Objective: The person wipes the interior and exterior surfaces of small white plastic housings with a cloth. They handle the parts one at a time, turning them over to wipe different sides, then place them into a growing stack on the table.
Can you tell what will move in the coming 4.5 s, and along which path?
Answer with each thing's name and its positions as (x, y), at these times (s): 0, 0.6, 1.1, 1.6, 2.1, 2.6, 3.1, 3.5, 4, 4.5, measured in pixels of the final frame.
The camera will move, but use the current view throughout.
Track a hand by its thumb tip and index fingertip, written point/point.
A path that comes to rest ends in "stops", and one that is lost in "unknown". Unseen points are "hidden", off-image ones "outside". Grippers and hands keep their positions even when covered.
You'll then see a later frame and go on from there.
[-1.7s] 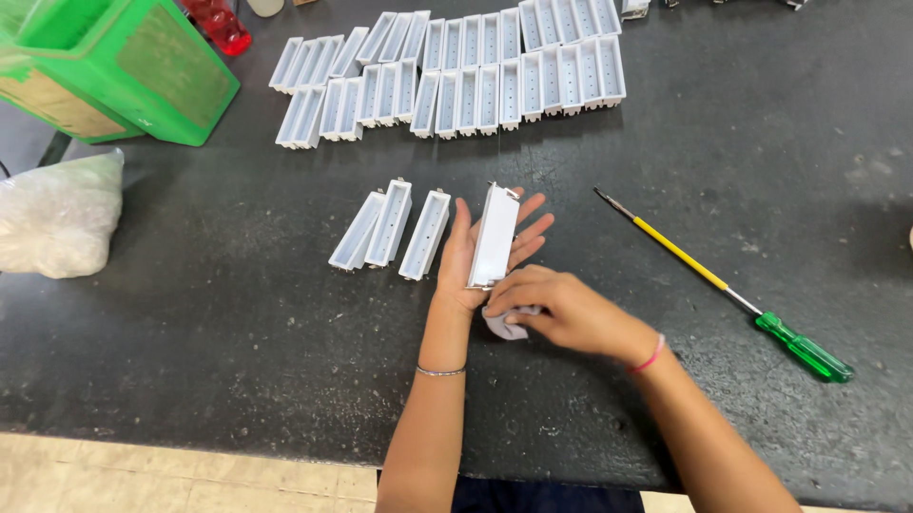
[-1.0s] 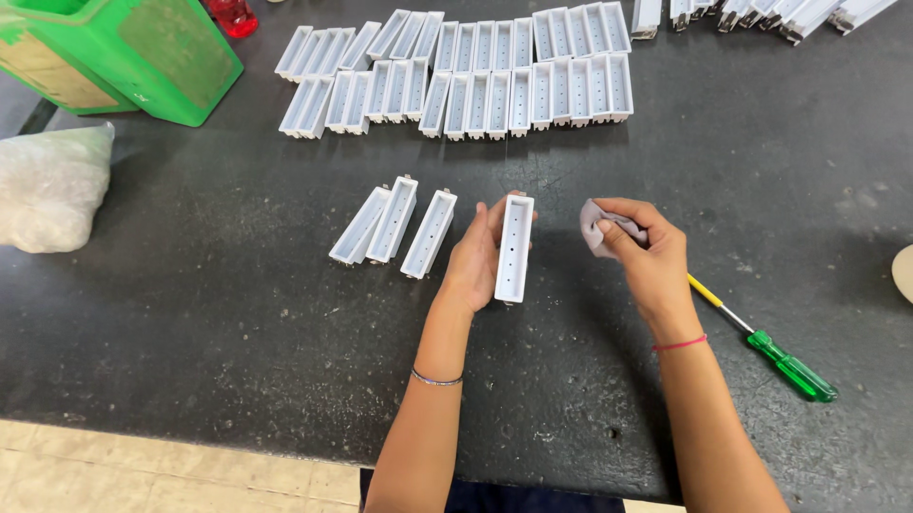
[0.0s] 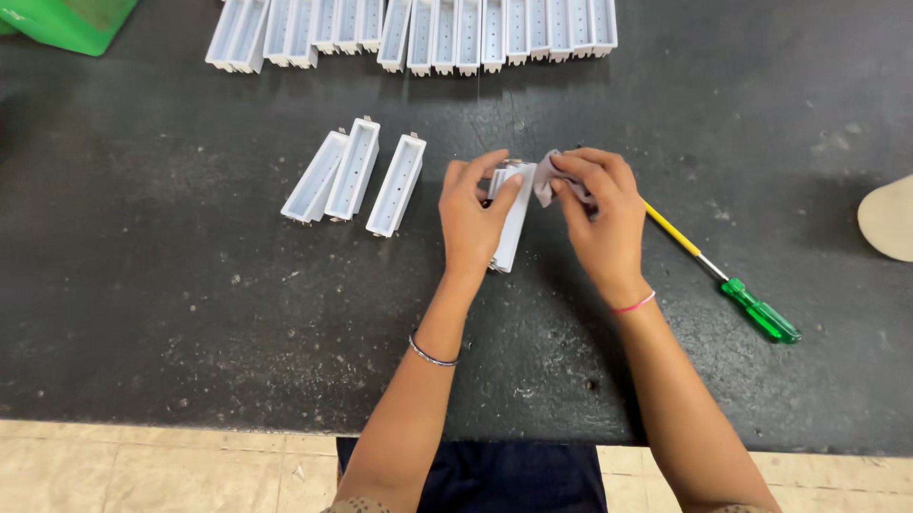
small grey cloth: (556, 178) (502, 277) (513, 246) (517, 246) (518, 219) (526, 216) (519, 235) (481, 261) (497, 251) (450, 246)
white plastic housing: (509, 215) (438, 176) (409, 171) (401, 165) (463, 189) (481, 203) (470, 187) (471, 181) (479, 190) (433, 185)
white plastic housing: (315, 177) (315, 177) (315, 177) (315, 177) (315, 177) (315, 177) (315, 177) (315, 177) (315, 177) (339, 163)
left hand: (517, 182)/(503, 153) (418, 141)/(413, 123) (404, 142)/(419, 116) (388, 136)/(404, 113) (449, 143)/(467, 131) (476, 158)/(496, 151) (458, 151)/(476, 142) (455, 148)/(467, 136) (320, 162)/(309, 141) (341, 166)/(323, 148)
right hand: (559, 184)/(563, 162) (506, 275)/(490, 267) (518, 246)/(504, 235) (518, 245)/(507, 234) (524, 224)/(514, 154) (533, 221)/(516, 151) (523, 234)/(511, 222) (483, 263)/(477, 229) (496, 246)/(500, 227) (451, 240)/(454, 223)

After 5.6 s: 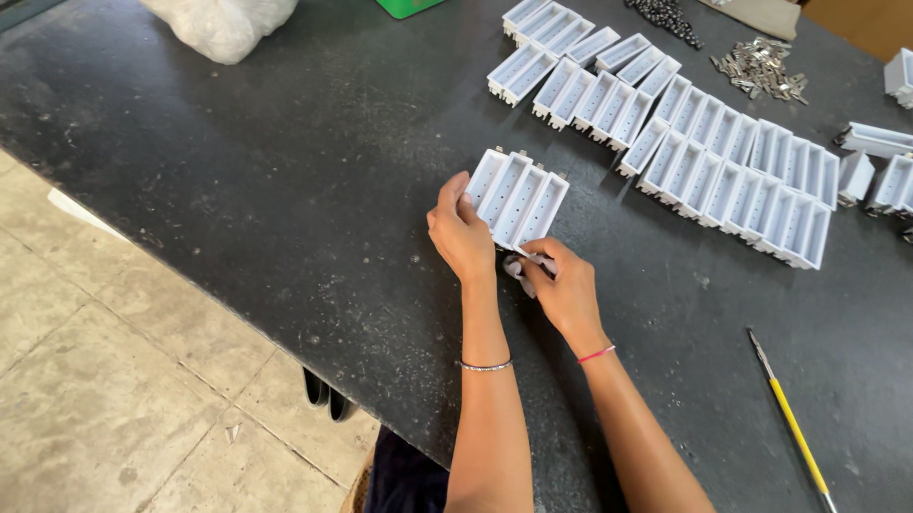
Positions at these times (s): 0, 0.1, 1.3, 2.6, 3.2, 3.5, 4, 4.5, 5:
small grey cloth: (522, 269) (523, 271) (744, 352) (857, 265) (859, 272) (866, 341) (645, 354) (637, 370) (765, 355)
white plastic housing: hidden hidden hidden outside (898, 241) (843, 288) (655, 292) (655, 301) (668, 325)
white plastic housing: hidden hidden hidden outside outside (880, 295) (724, 298) (758, 338) (758, 338)
left hand: (466, 199)/(463, 176) (467, 200)/(463, 175) (693, 281)/(684, 278) (640, 296)/(637, 293) (647, 290)/(643, 290) (647, 285)/(644, 285) (630, 257)/(637, 265) (622, 254)/(636, 264) (671, 269)/(676, 297)
right hand: (527, 263)/(527, 250) (528, 263)/(530, 250) (746, 338)/(756, 334) (860, 261)/(905, 231) (874, 270)/(879, 263) (856, 337)/(861, 322) (658, 354)/(657, 337) (646, 367)/(645, 344) (773, 361)/(792, 341)

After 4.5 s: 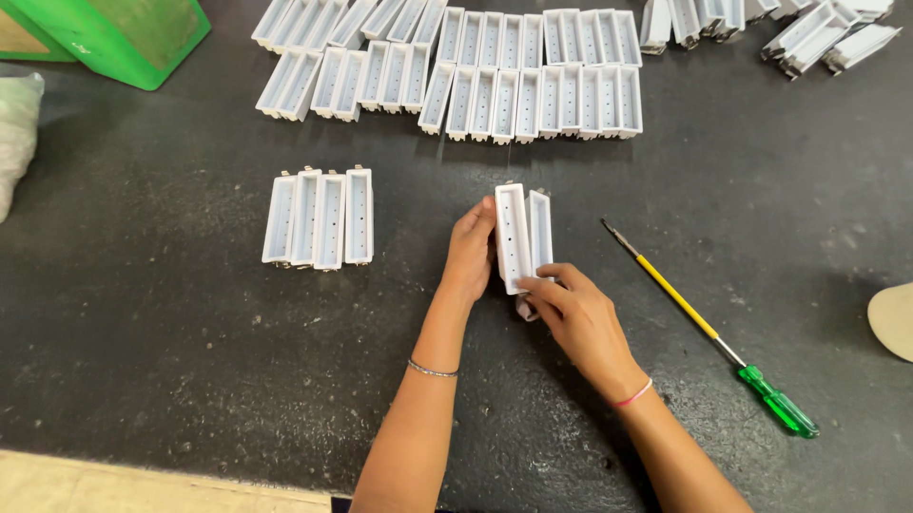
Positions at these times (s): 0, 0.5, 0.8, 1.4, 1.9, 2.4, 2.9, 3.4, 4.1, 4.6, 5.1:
small grey cloth: (526, 308) (611, 243) (581, 236) (507, 296) (506, 311) (569, 272) (574, 269) (508, 319) (500, 296) (578, 245) (570, 262)
white plastic housing: (512, 238) (528, 253) (547, 292) (512, 258) (506, 258) (478, 244) (530, 275) (482, 243) (496, 250) (544, 286) (480, 246)
left hand: (486, 202)/(509, 202) (515, 200)/(542, 220) (540, 231)/(565, 238) (494, 211)/(522, 215) (488, 206)/(514, 214) (455, 196)/(488, 215) (528, 221)/(540, 234) (453, 192)/(476, 210) (473, 198)/(497, 209) (540, 229)/(556, 243) (459, 196)/(503, 200)
right hand: (534, 301)/(522, 282) (620, 245)/(625, 219) (581, 263)/(584, 234) (541, 312)/(512, 294) (544, 315)/(509, 301) (585, 273)/(567, 260) (563, 260)/(573, 246) (519, 314)/(504, 300) (515, 317)/(498, 297) (588, 261)/(582, 243) (572, 265)/(571, 240)

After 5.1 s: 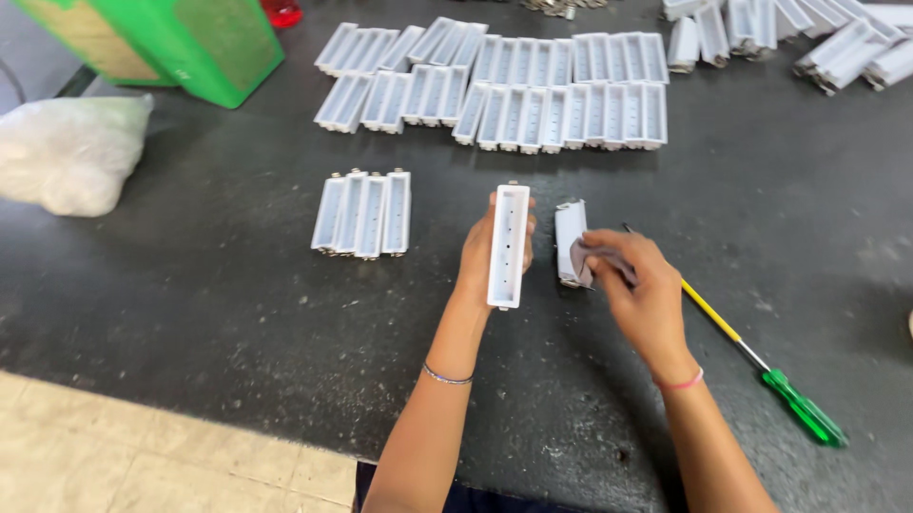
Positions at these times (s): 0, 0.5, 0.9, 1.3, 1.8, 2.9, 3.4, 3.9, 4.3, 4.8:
small grey cloth: (591, 259) (532, 305) (519, 309) (570, 269) (602, 250) (519, 317) (545, 287) (616, 242) (586, 240) (582, 252)
white plastic housing: (508, 245) (498, 237) (487, 234) (510, 238) (551, 262) (497, 235) (502, 228) (540, 250) (569, 274) (569, 264)
left hand: (489, 198)/(531, 204) (478, 196)/(516, 199) (482, 206)/(509, 193) (503, 204)/(535, 212) (537, 220)/(572, 217) (463, 195)/(505, 180) (492, 212)/(506, 194) (544, 219)/(530, 209) (575, 237)/(563, 231) (570, 232)/(564, 225)
right hand: (593, 262)/(592, 238) (536, 310)/(526, 274) (524, 314)/(515, 291) (574, 267)/(575, 252) (606, 249)/(613, 230) (536, 320)/(511, 309) (558, 294)/(543, 276) (617, 245)/(621, 222) (592, 256)/(597, 234) (585, 272)/(576, 246)

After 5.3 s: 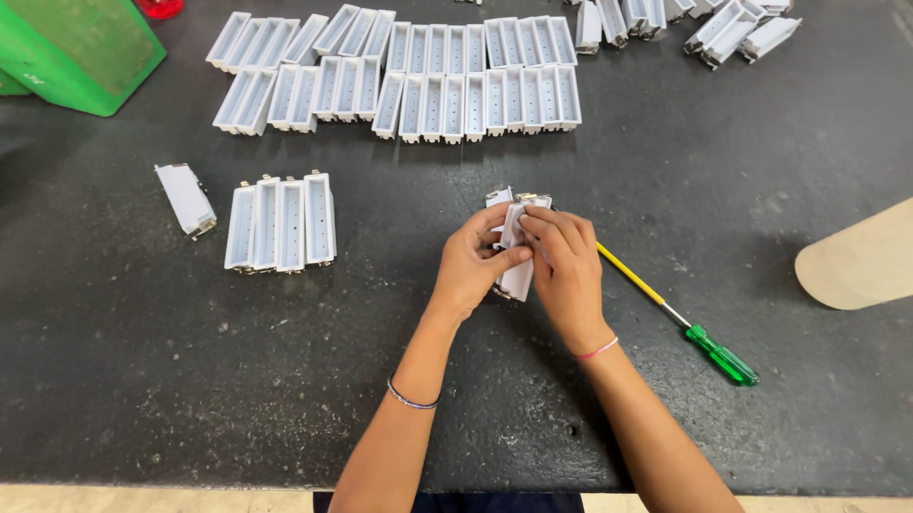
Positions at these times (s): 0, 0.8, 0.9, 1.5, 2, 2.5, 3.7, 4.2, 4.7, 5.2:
small grey cloth: (531, 225) (465, 297) (474, 292) (453, 272) (432, 254) (405, 258) (593, 202) (618, 217) (598, 218) (594, 218)
white plastic housing: (521, 248) (448, 216) (427, 205) (423, 198) (406, 193) (370, 220) (344, 213) stops
white plastic housing: (499, 202) (499, 202) (499, 202) (499, 202) (499, 202) (499, 202) (499, 202) (499, 202) (500, 228) (480, 216)
left hand: (528, 252)/(516, 209) (435, 200)/(413, 177) (406, 199)/(408, 179) (411, 192)/(424, 174) (406, 191)/(405, 175) (410, 174)/(384, 153) (447, 188)/(440, 169) (493, 221)/(450, 191) (495, 239)/(469, 206) (460, 229)/(476, 205)
right hand: (531, 240)/(527, 219) (472, 302)/(465, 283) (479, 296)/(473, 276) (453, 275)/(439, 233) (430, 255)/(415, 234) (411, 259)/(406, 228) (589, 196)/(595, 176) (625, 203)/(631, 188) (602, 207)/(606, 192) (596, 205)/(601, 190)

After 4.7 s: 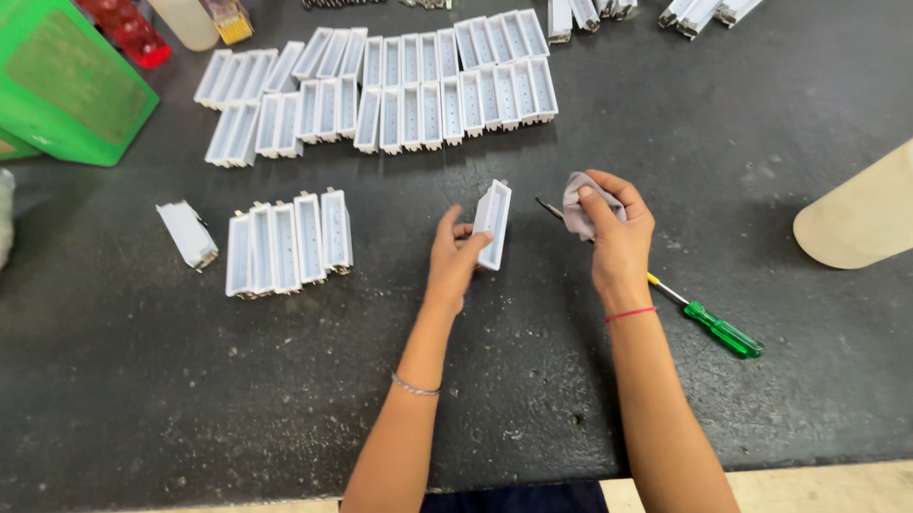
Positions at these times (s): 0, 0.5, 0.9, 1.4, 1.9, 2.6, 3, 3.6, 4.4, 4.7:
small grey cloth: (585, 204) (581, 204) (574, 209) (527, 211) (487, 231) (505, 230) (472, 262) (480, 238) (509, 220) (523, 208)
white plastic housing: (491, 225) (466, 217) (469, 216) (491, 239) (484, 237) (490, 240) (438, 219) (475, 234) (443, 229) (489, 248)
left hand: (487, 236)/(460, 208) (449, 232)/(464, 205) (450, 215)/(467, 192) (479, 222)/(490, 199) (470, 220)/(475, 193) (481, 226)/(483, 196) (415, 209)/(425, 184) (452, 215)/(470, 191) (422, 210)/(456, 208) (473, 222)/(497, 205)
right hand: (586, 192)/(590, 177) (580, 191)/(584, 175) (576, 193)/(577, 179) (535, 214)/(534, 195) (489, 248)/(487, 221) (519, 237)/(502, 216) (496, 266)/(468, 255) (503, 253)/(478, 234) (511, 231)/(508, 207) (527, 221)/(524, 200)

